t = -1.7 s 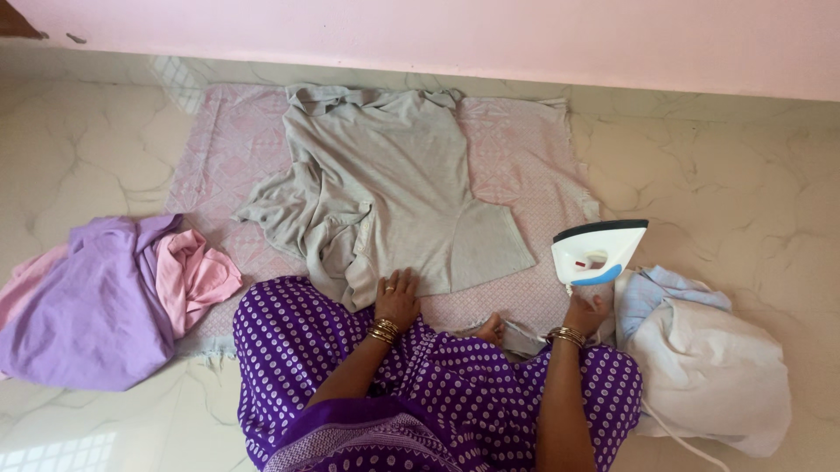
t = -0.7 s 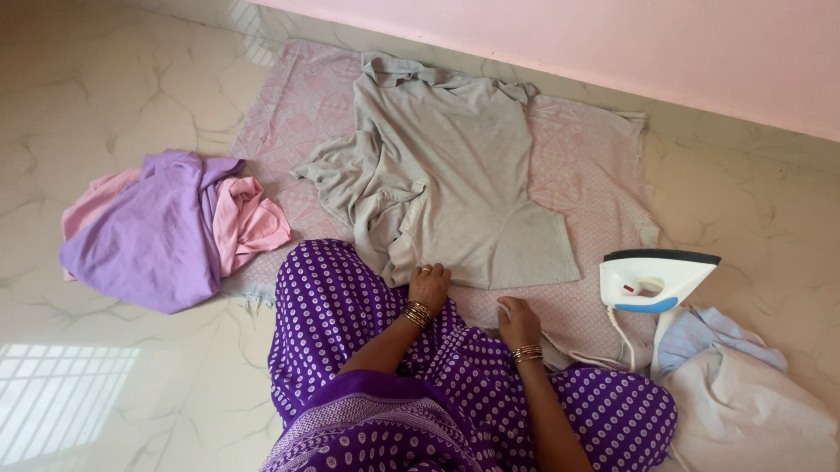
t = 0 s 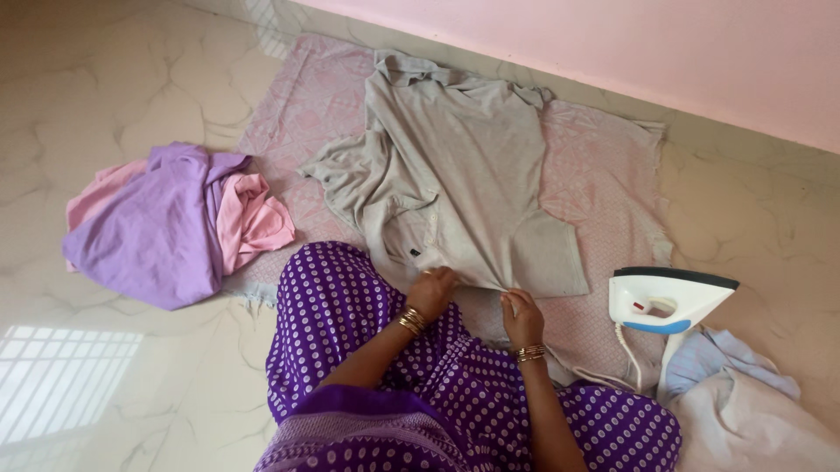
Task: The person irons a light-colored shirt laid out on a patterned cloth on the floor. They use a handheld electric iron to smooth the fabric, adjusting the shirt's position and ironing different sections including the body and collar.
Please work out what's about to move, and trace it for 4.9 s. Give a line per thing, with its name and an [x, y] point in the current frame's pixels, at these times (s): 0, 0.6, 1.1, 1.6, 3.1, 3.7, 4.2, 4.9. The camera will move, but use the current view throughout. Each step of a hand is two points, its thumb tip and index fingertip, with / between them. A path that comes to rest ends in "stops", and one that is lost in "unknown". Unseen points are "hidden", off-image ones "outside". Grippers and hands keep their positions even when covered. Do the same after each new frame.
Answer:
light grey polo shirt: [449, 181] [457, 184] [449, 189] [451, 193] [433, 224] [438, 218] [432, 229] [421, 223]
left hand: [452, 284]/[456, 274] [440, 277]/[434, 273] [484, 282]/[488, 289] [453, 268]/[452, 282] [634, 291]/[641, 274] [412, 279]/[416, 269] [436, 316]/[431, 303] [514, 258]/[517, 236]
right hand: [504, 298]/[506, 295] [509, 304]/[509, 299] [476, 318]/[478, 311] [551, 305]/[554, 298] [622, 189]/[626, 190] [556, 301]/[563, 313] [591, 323]/[607, 321] [540, 284]/[559, 272]

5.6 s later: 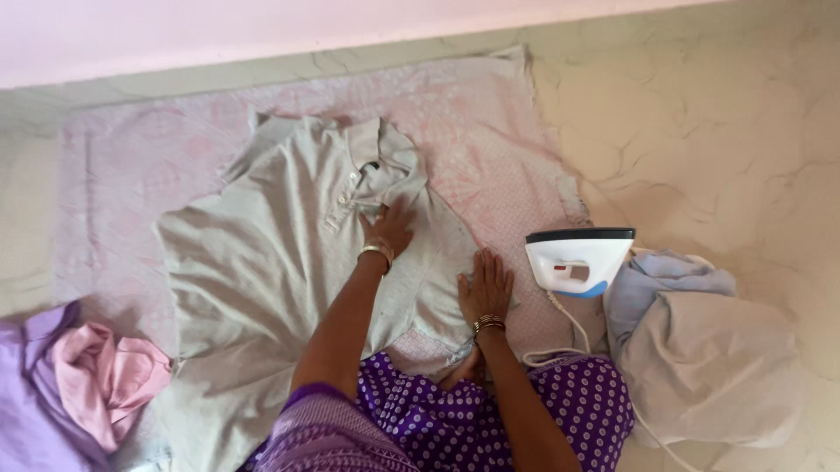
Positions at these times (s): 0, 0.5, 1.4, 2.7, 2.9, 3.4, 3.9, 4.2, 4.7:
white and blue electric iron: [577, 261] [577, 261] [570, 275] [448, 290] [454, 288] [444, 295] [453, 300] [472, 282] [493, 285]
light grey polo shirt: [308, 269] [301, 286] [304, 276] [288, 280] stops
left hand: [411, 234]/[414, 212] [411, 358]/[417, 327] [482, 351]/[472, 329] [404, 336]/[412, 324] stops
right hand: [461, 278]/[481, 254] [523, 304]/[544, 297] [555, 291]/[583, 280] [459, 267]/[477, 249] [467, 260]/[487, 242] [457, 268]/[486, 248] [464, 270]/[492, 248] [482, 255]/[509, 232] [502, 264]/[522, 235]

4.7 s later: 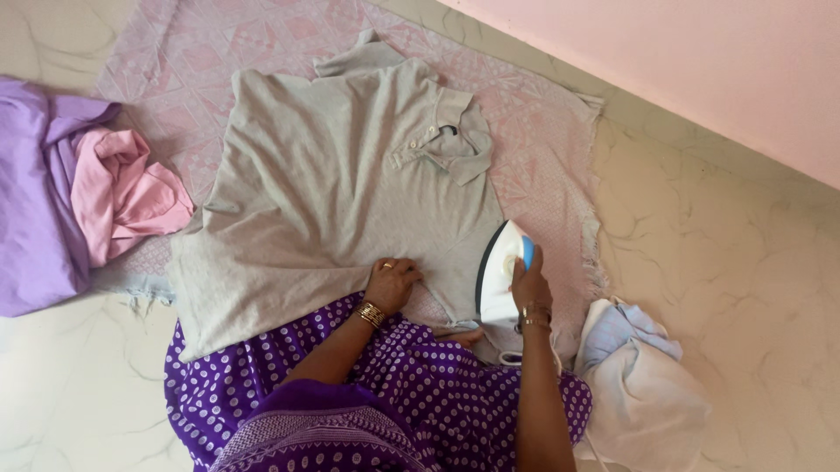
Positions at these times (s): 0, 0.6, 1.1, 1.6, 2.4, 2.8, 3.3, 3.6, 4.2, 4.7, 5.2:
white and blue electric iron: [504, 271] [505, 273] [504, 277] [494, 293] [476, 299] [470, 297] [471, 306] [486, 300] [470, 288] [472, 294] [505, 280]
right hand: [519, 258]/[539, 245] [517, 260]/[534, 242] [514, 268]/[529, 248] [504, 287]/[510, 262] [491, 302]/[480, 274] [486, 303]/[473, 279] [498, 315]/[477, 300] [509, 308]/[489, 290] [494, 296]/[475, 277] [494, 295]/[480, 282] [525, 281]/[530, 262]

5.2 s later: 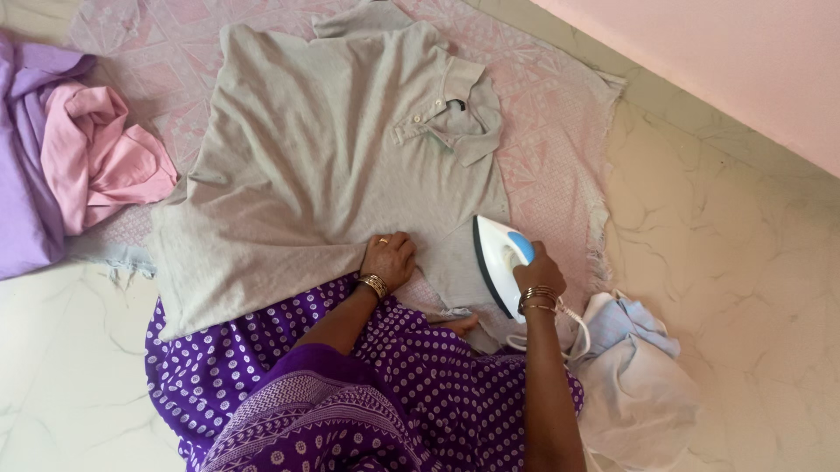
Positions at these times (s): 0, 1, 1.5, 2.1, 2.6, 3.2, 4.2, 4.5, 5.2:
white and blue electric iron: [504, 264] [501, 264] [500, 266] [478, 287] [468, 286] [487, 294] [499, 266] [509, 241] [513, 255]
right hand: [524, 266]/[531, 247] [517, 272]/[529, 253] [516, 273]/[527, 252] [500, 290]/[498, 267] [493, 290]/[483, 268] [513, 297]/[501, 280] [518, 275]/[524, 254] [520, 241]/[537, 229] [525, 260]/[540, 245]

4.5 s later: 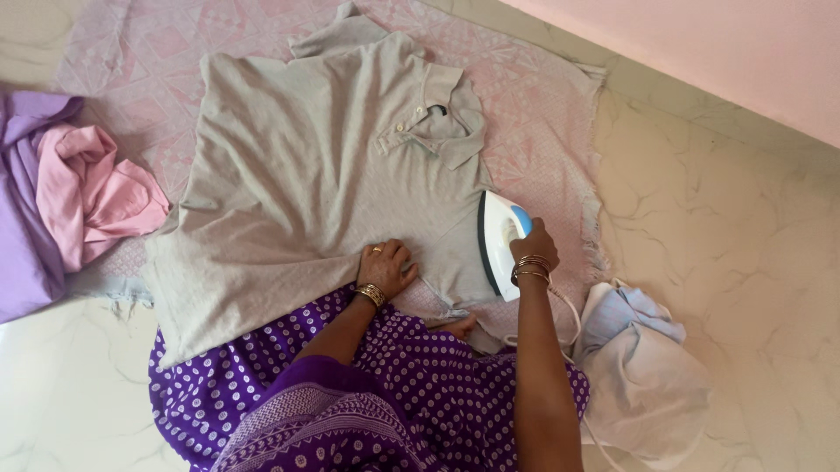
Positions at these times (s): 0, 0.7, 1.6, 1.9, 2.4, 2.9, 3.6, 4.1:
white and blue electric iron: [503, 240] [509, 254] [497, 265] [496, 262] [487, 269] [472, 284] [460, 291] [480, 281]
right hand: [514, 239]/[530, 226] [520, 258]/[534, 241] [513, 271]/[526, 252] [511, 268]/[524, 247] [504, 278]/[513, 257] [494, 290]/[494, 269] [487, 293]/[475, 274] [505, 279]/[502, 256]

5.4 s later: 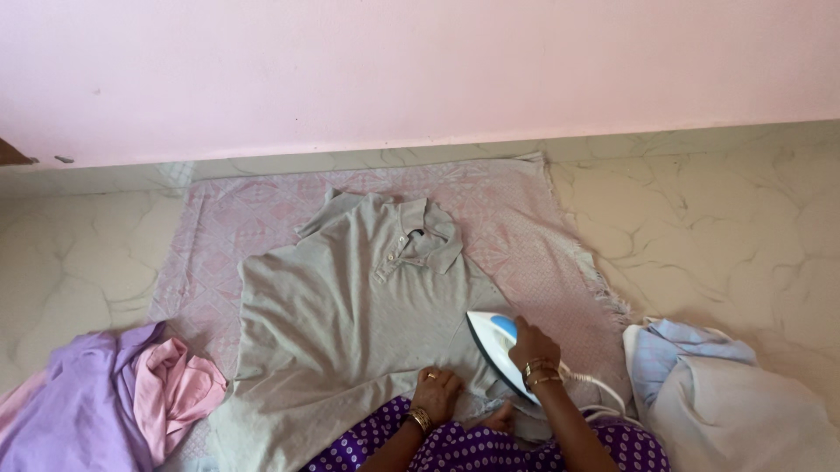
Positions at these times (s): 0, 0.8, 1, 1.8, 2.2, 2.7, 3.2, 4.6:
white and blue electric iron: [501, 349] [538, 359] [558, 367] [571, 326] [579, 330] stops
light grey polo shirt: [354, 317] [347, 332] [346, 336] [350, 327] [350, 327] [360, 320] [355, 335] [334, 324]
left hand: [456, 390]/[462, 384] [443, 397]/[443, 382] [407, 393]/[404, 375] [347, 414]/[347, 403] [339, 419]/[344, 407] [274, 433]/[277, 424] [138, 393]/[134, 382] [440, 372]/[436, 348]
right hand: [522, 344]/[519, 325] [554, 353]/[559, 337] [577, 358]/[582, 340] [564, 331]/[582, 330] [571, 354]/[605, 343] [520, 365]/[542, 357] [499, 432]/[503, 410] [435, 244]/[441, 236]

